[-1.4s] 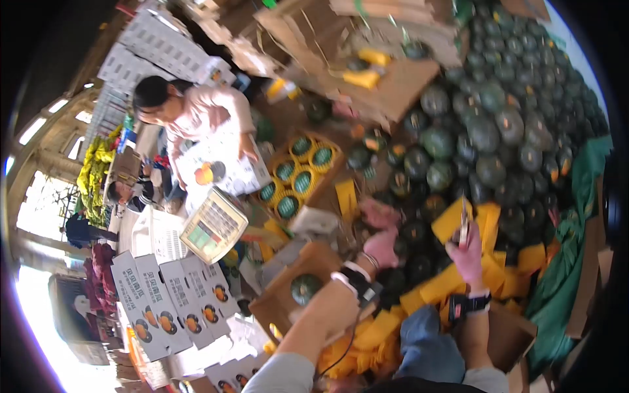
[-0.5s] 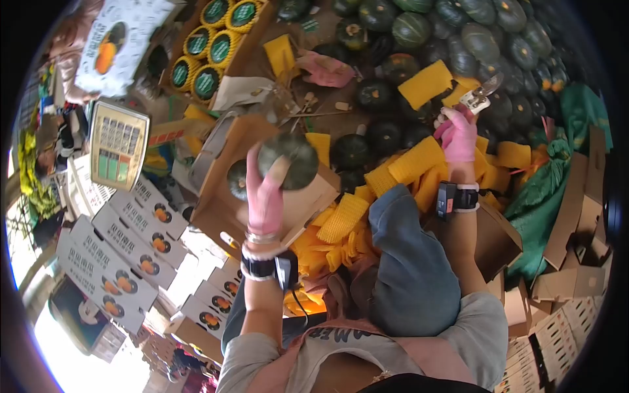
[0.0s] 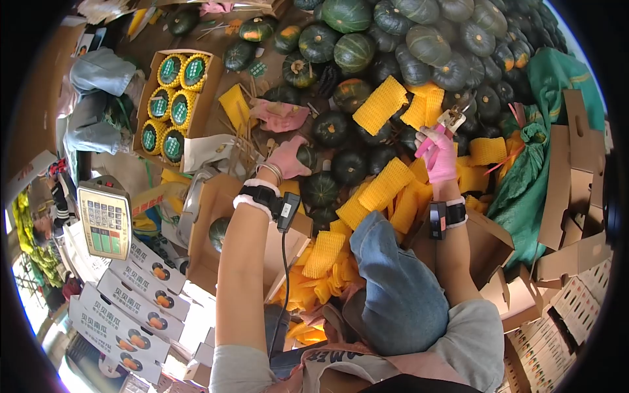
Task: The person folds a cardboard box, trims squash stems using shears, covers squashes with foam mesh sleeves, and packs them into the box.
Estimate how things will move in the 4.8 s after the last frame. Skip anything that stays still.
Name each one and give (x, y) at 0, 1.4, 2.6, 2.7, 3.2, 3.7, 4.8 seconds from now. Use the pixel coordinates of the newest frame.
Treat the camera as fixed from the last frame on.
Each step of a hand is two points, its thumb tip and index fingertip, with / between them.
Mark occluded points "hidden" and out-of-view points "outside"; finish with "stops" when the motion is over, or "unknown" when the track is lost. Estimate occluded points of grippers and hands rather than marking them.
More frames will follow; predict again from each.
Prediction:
pruning shears with pink handles: (450, 121) (434, 104) (382, 124) (381, 125) (403, 116) (341, 144) (390, 127)
dark green striped squash: (303, 158) (284, 153) stops
large dark green squash: (283, 97) (286, 94) (329, 164) (328, 165) (318, 181) (305, 205) (273, 227)
left hand: (307, 171)/(303, 143) (304, 113)/(270, 76) (313, 169)/(311, 138) (309, 170)/(309, 138) (261, 155)/(313, 141) (249, 196)/(298, 167) (227, 229)/(245, 198)
right hand: (430, 129)/(434, 125) (402, 126)/(409, 104) (357, 185)/(350, 121) (356, 186)/(348, 121) (365, 173)/(358, 132) (331, 199)/(328, 156) (375, 171)/(371, 137)

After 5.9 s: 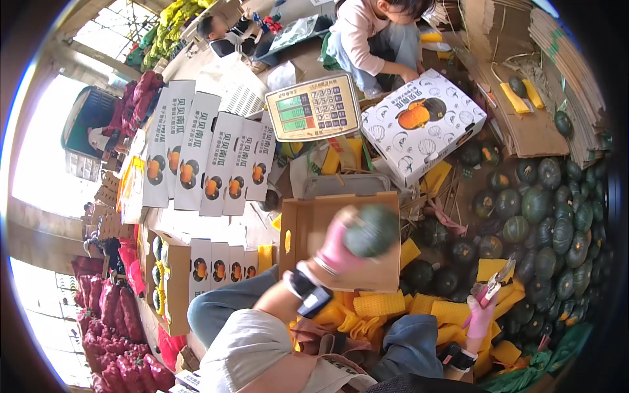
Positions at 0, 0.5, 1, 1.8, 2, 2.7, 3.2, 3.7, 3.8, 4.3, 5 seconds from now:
pruning shears with pink handles: (491, 288) (486, 275) (535, 209) (574, 224) (554, 263) (563, 270) (475, 301) (495, 297) (519, 313) (560, 301) (560, 313)
round dark green squash: hidden hidden hidden hidden hidden (548, 268) (428, 299) (367, 254) stops
small dark green squash: hidden hidden hidden hidden hidden hidden hidden (536, 284) (536, 284) (536, 284) (548, 297)
left hand: (347, 205)/(379, 206) (252, 80)/(269, 71) (440, 305)/(452, 291) (426, 304)/(439, 291) (422, 310)/(435, 298) (429, 312)/(441, 299) (431, 269)/(443, 279) (365, 256)/(362, 234) (370, 261)/(369, 238) (362, 257)/(362, 239) (441, 294)/(442, 268)
right hand: (471, 298)/(488, 281) (468, 284)/(484, 279) (531, 224)/(542, 221) (562, 240)/(574, 241) (544, 267)/(561, 268) (548, 268)/(555, 280) (446, 317)/(460, 282) (479, 302)/(486, 301) (500, 311)/(505, 313) (548, 301)/(549, 306) (550, 300)/(550, 309)

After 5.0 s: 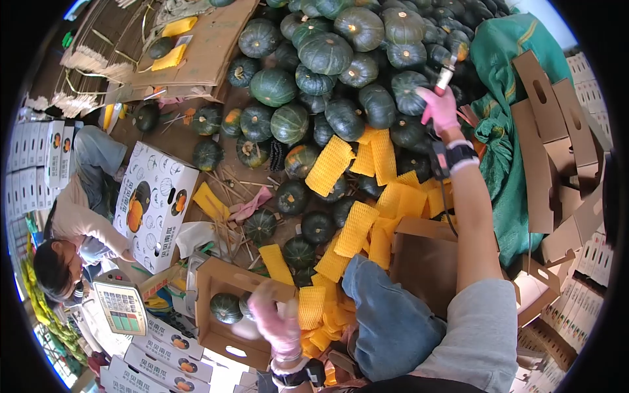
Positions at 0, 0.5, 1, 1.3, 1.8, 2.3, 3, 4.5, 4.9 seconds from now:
pruning shears with pink handles: (445, 76) (307, 235) (480, 85) (423, 73) (433, 70) (491, 72) (334, 224) (340, 290) (378, 224)
small dark green squash: (410, 92) (259, 298) (232, 336) (249, 333) (244, 325) (220, 322) stops
small dark green squash: hidden hidden hidden hidden hidden hidden hidden (331, 319) (236, 359)
left hand: (296, 299)/(268, 284) (254, 317)/(254, 289) (226, 342)/(225, 332) (264, 343)/(240, 338) (239, 334)/(240, 332) (228, 334)/(223, 332) (237, 347)/(226, 342) (322, 334)/(327, 298) (234, 360)/(223, 357)
right hand: (418, 89)/(430, 90) (325, 265)/(310, 236) (460, 100)/(472, 96) (422, 89)/(429, 72) (430, 87)/(440, 64) (471, 96)/(467, 79) (345, 252)/(340, 237) (359, 327)/(322, 288) (388, 268)/(362, 224)

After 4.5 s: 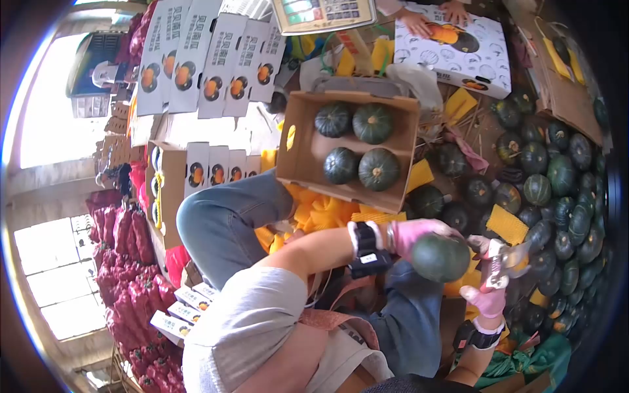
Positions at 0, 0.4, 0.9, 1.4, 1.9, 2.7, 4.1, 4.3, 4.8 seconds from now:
pruning shears with pink handles: (496, 263) (514, 272) (512, 291) (515, 261) (509, 221) (529, 299) (495, 276) stops
small dark green squash: (340, 165) (340, 165) (357, 168) (473, 186) (477, 145) (486, 161) stops
small dark green squash: (440, 257) (304, 152) (305, 160) stops
yellow foam mesh sleeve: (507, 225) (507, 225) (507, 225) (507, 225) (500, 228) (523, 293) (520, 298) stops
yellow foam mesh sleeve: (459, 251) (459, 251) (459, 251) (459, 251) (459, 251) (459, 251) (459, 265) (431, 240) (433, 244)
left hand: (438, 257)/(459, 248) (308, 150)/(297, 134) (356, 184)/(361, 153) (461, 207)/(481, 183) (491, 155)/(484, 129) (450, 229)/(462, 209) (468, 254)/(477, 257) (466, 265)/(469, 263) (415, 249)/(419, 224)
right hand: (465, 289)/(482, 245) (483, 289)/(504, 258) (486, 298)/(498, 285) (498, 266)/(498, 263) (510, 234)/(518, 230) (516, 294)/(532, 296) (482, 290)/(478, 281) (477, 292)/(474, 286) (479, 290)/(475, 279)

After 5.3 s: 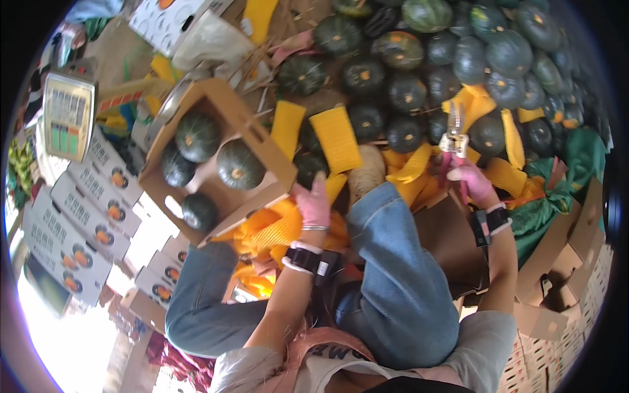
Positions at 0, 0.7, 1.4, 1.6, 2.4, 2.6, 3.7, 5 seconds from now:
pruning shears with pink handles: (454, 143) (525, 140) (530, 144) (531, 143) (469, 134) (462, 145) (402, 130) (379, 157)
dark green squash: (310, 169) (374, 158) (438, 84) hidden hidden hidden hidden hidden
green ribbed squash: hidden hidden hidden (444, 87) (242, 199) (204, 203) (225, 195) (225, 195)
left hand: (319, 174)/(287, 168) (384, 180)/(357, 146) (452, 98)/(426, 73) (447, 101)/(434, 71) (193, 210)/(234, 167) (191, 211)/(192, 188) (244, 189)/(219, 175) (325, 211)/(312, 153)
right hand: (453, 175)/(440, 162) (513, 170)/(499, 144) (521, 164)/(506, 130) (520, 164)/(505, 130) (448, 186)/(431, 139) (440, 192)/(424, 148) (392, 160)/(408, 139) (370, 201)/(377, 172)

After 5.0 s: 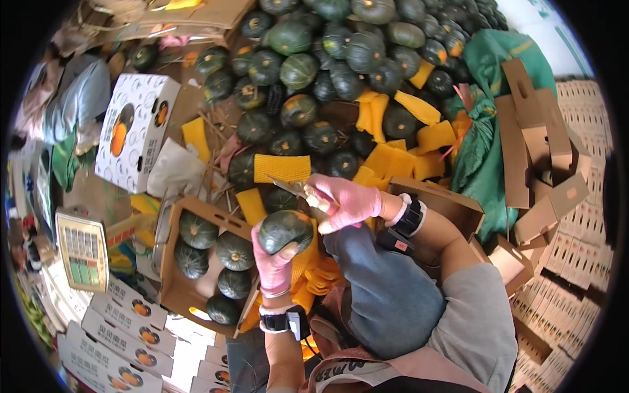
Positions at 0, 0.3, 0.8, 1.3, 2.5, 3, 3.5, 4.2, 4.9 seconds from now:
pruning shears with pink handles: (313, 195) (377, 135) (396, 55) (451, 57) (359, 105) (348, 32) (408, 62) (453, 59) (451, 53)
round dark green squash: (286, 233) (298, 198) (307, 137) (294, 138) (291, 134) stops
dull green squash: hidden hidden hidden (403, 63) (329, 118) (344, 112) stops
left hand: (297, 248)/(272, 217) (300, 199)/(280, 186) (315, 140)/(288, 128) (288, 144)/(273, 131) (313, 124)/(319, 116) (344, 151)/(346, 146) (335, 161)/(337, 156) (323, 175)/(324, 171) (337, 172)/(336, 169)
right hand: (325, 226)/(317, 205) (385, 150)/(385, 136) (383, 80)/(397, 70) (430, 54)/(430, 56) (370, 115)/(375, 95) (353, 48)/(373, 34) (382, 71)/(397, 71) (435, 43)/(432, 53) (429, 51)/(428, 63)

